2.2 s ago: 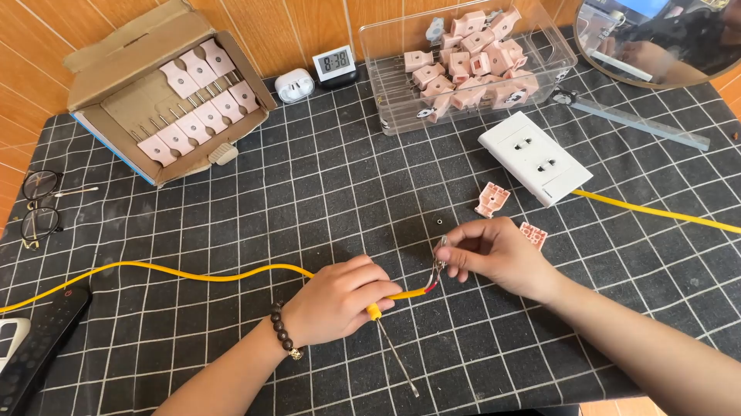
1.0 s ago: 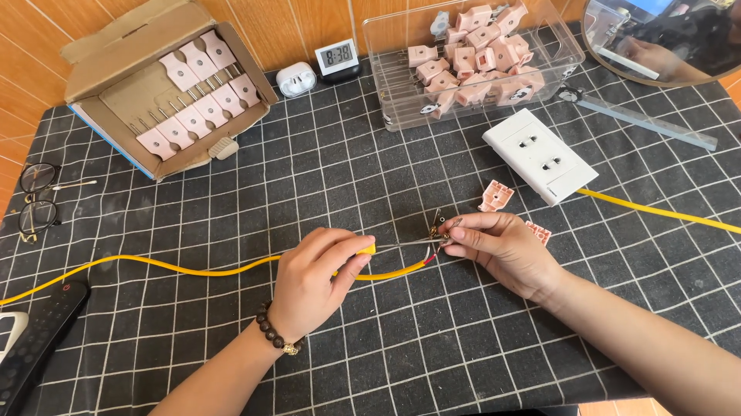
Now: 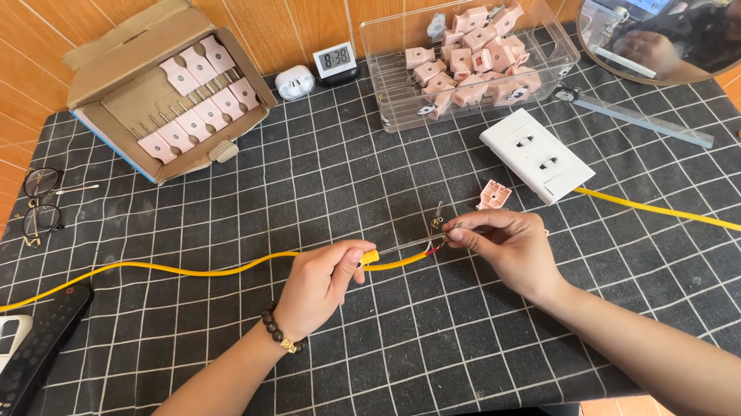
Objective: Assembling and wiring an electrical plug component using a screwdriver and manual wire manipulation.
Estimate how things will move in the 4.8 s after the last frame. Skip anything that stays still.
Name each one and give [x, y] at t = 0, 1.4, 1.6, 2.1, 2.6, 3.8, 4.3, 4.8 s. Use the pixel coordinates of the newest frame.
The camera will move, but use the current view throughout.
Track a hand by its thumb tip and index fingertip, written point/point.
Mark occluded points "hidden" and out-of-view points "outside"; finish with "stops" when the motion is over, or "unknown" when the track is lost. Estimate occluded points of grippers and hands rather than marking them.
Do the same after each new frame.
yellow-handled screwdriver: [380, 253] [376, 251] [373, 262] [389, 297] [387, 297] [386, 315] [387, 321] [381, 265]
yellow cable with stripped wire ends: [219, 274] [217, 276] [218, 276] [219, 276] [218, 280] [220, 290] stops
brass plug prong: [437, 218] [437, 224] [435, 221] [431, 232] [431, 221] [438, 231] [442, 243] [446, 234]
left hand: [354, 254]/[369, 248] [360, 247]/[371, 238] [379, 272]/[377, 248] [373, 289]/[382, 278] [374, 286]/[381, 278] [387, 293]/[386, 290] [393, 300]/[387, 292] [375, 275]/[377, 238]
right hand: [451, 232]/[449, 223] [444, 236]/[442, 228] [447, 230]/[446, 224] [443, 234]/[442, 228] [443, 245]/[445, 239] [451, 231]/[436, 223] [448, 241]/[435, 238] [447, 228]/[439, 230]

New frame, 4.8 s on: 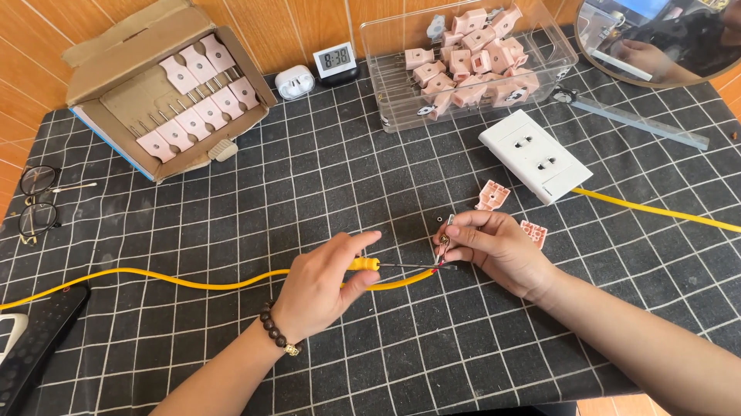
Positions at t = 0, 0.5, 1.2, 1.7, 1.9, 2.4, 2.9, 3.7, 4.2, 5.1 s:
yellow-handled screwdriver: [381, 265] [373, 249] [378, 253] [379, 255] [380, 251] [372, 262] [387, 283] [361, 264] [400, 334] [391, 325]
yellow cable with stripped wire ends: [220, 287] [219, 285] [220, 278] [221, 277] [224, 275] [220, 277] [220, 277] [214, 242] stops
brass plug prong: [446, 235] [447, 230] [450, 232] [451, 230] [451, 229] [451, 227] [450, 225] [438, 247] [416, 319] [409, 314]
left hand: [375, 274]/[377, 238] [362, 254]/[371, 240] [353, 253]/[368, 245] [353, 249]/[369, 247] [368, 255]/[377, 242] [382, 278]/[375, 252] [376, 282]/[380, 272] [359, 260]/[373, 239] [395, 308]/[416, 299] [386, 300]/[397, 305]
right hand: [447, 229]/[439, 231] [450, 226]/[442, 227] [449, 235]/[447, 234] [449, 234]/[445, 232] [450, 232]/[447, 229] [451, 228]/[449, 227] [454, 225]/[450, 225] [439, 245]/[438, 242] [417, 315]/[404, 312] [514, 251]/[532, 246]

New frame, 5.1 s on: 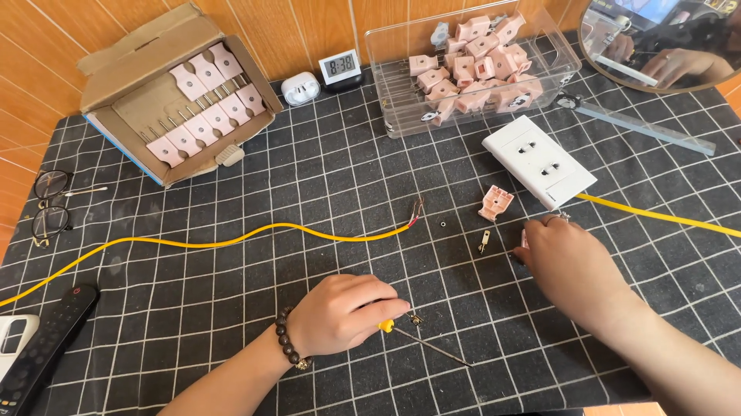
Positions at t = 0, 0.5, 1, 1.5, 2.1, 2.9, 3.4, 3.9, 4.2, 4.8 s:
yellow-handled screwdriver: [395, 328] [393, 324] [392, 323] [389, 319] [392, 311] [389, 301] [392, 306] [396, 313] [395, 313] [372, 280]
pink plug housing half: [524, 239] [471, 266] [452, 277] [443, 286] [430, 309] [427, 298] [430, 303] [431, 302] [431, 301] [440, 281]
brass plug prong: [413, 318] [414, 314] [412, 312] [412, 308] [415, 302] [416, 295] [418, 299] [419, 299] [420, 298] [420, 274]
left hand: [390, 303]/[401, 308] [388, 301]/[398, 303] [389, 299]/[398, 300] [391, 302]/[401, 296] [391, 297]/[405, 292] [392, 296]/[404, 286] [396, 298]/[407, 292] [399, 300]/[410, 293] [398, 298]/[411, 292] [389, 294]/[371, 257]
right hand: [518, 255]/[537, 251] [457, 280]/[444, 248] [432, 291]/[423, 273] [424, 299]/[415, 295] [412, 328]/[416, 327] [409, 315]/[427, 320] [409, 319]/[427, 325] [411, 311]/[421, 329] [412, 310]/[419, 329] [424, 295]/[424, 289]

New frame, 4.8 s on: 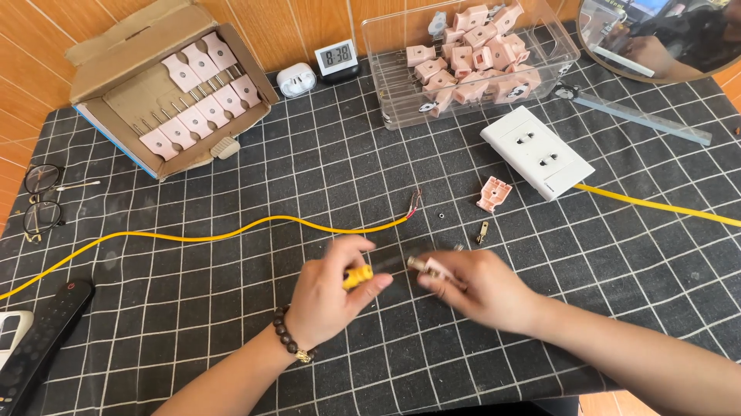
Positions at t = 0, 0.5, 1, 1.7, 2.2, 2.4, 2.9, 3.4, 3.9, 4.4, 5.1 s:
yellow-handled screwdriver: [370, 272] [391, 250] [394, 258] [393, 271] [389, 252] [397, 256] stops
pink plug housing half: [439, 270] [471, 222] [467, 231] [462, 241] [472, 231] [479, 226] [476, 229] [468, 237] stops
brass plug prong: [418, 265] [458, 216] [451, 222] [446, 231] [456, 221] [463, 216] [459, 217] [452, 225] stops
left hand: [387, 285]/[369, 248] [381, 271]/[376, 248] [384, 274]/[380, 255] [396, 287]/[389, 271] [379, 275]/[373, 251] [384, 279]/[386, 251] [382, 280]/[389, 260] [373, 267]/[393, 261] [371, 272]/[378, 249] [383, 279]/[388, 258] [384, 273]/[392, 258]
right hand: [423, 286]/[423, 279] [453, 225]/[443, 218] [450, 234]/[442, 227] [448, 245]/[444, 228] [452, 231]/[466, 250] [461, 226]/[451, 213] [461, 230]/[452, 217] [455, 239]/[452, 217] [454, 241]/[449, 219] stops

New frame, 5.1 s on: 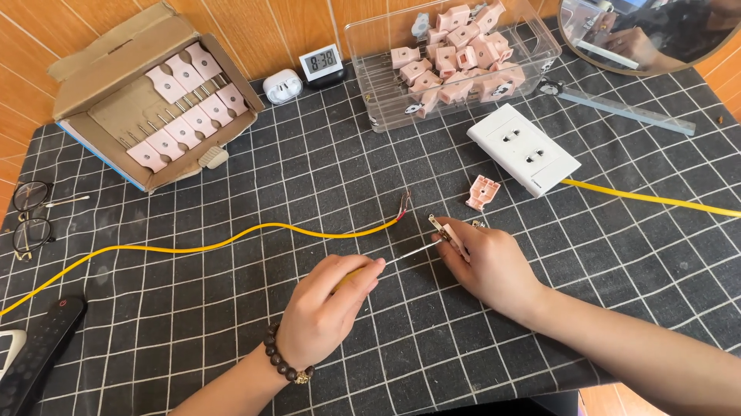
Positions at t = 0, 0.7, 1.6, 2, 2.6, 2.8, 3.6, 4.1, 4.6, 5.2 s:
yellow-handled screwdriver: [383, 265] [379, 252] [378, 256] [377, 252] [376, 253] [343, 273] [351, 286] [368, 310] [356, 295] [368, 308]
pink plug housing half: [455, 239] [471, 201] [468, 207] [509, 178] [487, 221] [480, 227] [445, 281] [447, 314] [436, 259] [418, 294]
brass plug prong: [439, 228] hidden [462, 186] [470, 195] [483, 209] [477, 217] [439, 272] [436, 305] [435, 245] [407, 280]
brass plug prong: [477, 224] [477, 224] [477, 224] [477, 224] [465, 240] [452, 246] [398, 275] [395, 315] [400, 290] [401, 289]
left hand: [372, 277]/[379, 262] [365, 264]/[375, 249] [366, 266]/[377, 252] [363, 266]/[374, 251] [365, 265]/[374, 250] [370, 273]/[371, 249] [383, 273]/[395, 266] [395, 319]/[410, 312] [386, 286]/[392, 282] [383, 287]/[392, 280]
right hand: [441, 244]/[438, 223] [463, 193]/[453, 216] [464, 192]/[444, 205] [501, 168]/[473, 184] [475, 221]/[458, 238] [460, 229]/[457, 248] [422, 284]/[425, 304] [438, 321]/[431, 344] [425, 256]/[416, 276] [412, 281]/[396, 308]

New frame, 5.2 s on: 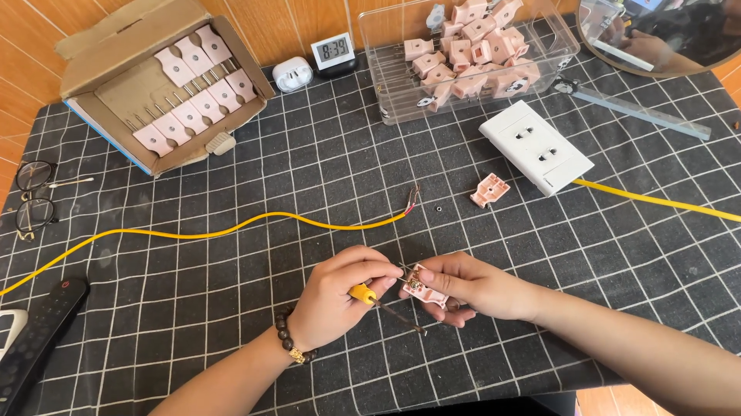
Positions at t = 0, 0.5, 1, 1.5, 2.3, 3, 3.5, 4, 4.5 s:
yellow-handled screwdriver: [375, 300] [379, 307] [382, 311] [373, 272] [386, 247] [384, 251] [364, 295] [357, 281] [375, 308]
pink plug housing half: [426, 288] [426, 289] [427, 291] [433, 278] [456, 216] [456, 219] [447, 229] [441, 241] [448, 232]
brass plug prong: [415, 274] [413, 276] [418, 281] [434, 252] [458, 208] [459, 211] [450, 217] [444, 229] [453, 222]
brass plug prong: [411, 282] [410, 285] [411, 290] [426, 258] [447, 210] [406, 233] [406, 233] [397, 244] [410, 264]
left hand: [391, 279]/[401, 273] [394, 284]/[403, 277] [395, 285]/[407, 280] [391, 290]/[388, 255] [375, 263]/[377, 245] [374, 262]/[375, 251] [383, 258]/[397, 254] [375, 255]/[393, 231] [382, 286]/[405, 265]
right hand: [420, 275]/[403, 301] [418, 280]/[406, 303] [416, 295]/[408, 309] [424, 276]/[414, 293] [449, 221]/[438, 222] [449, 222]/[451, 247] [443, 215]/[420, 232] [436, 233]/[412, 248] [441, 230]/[425, 242]

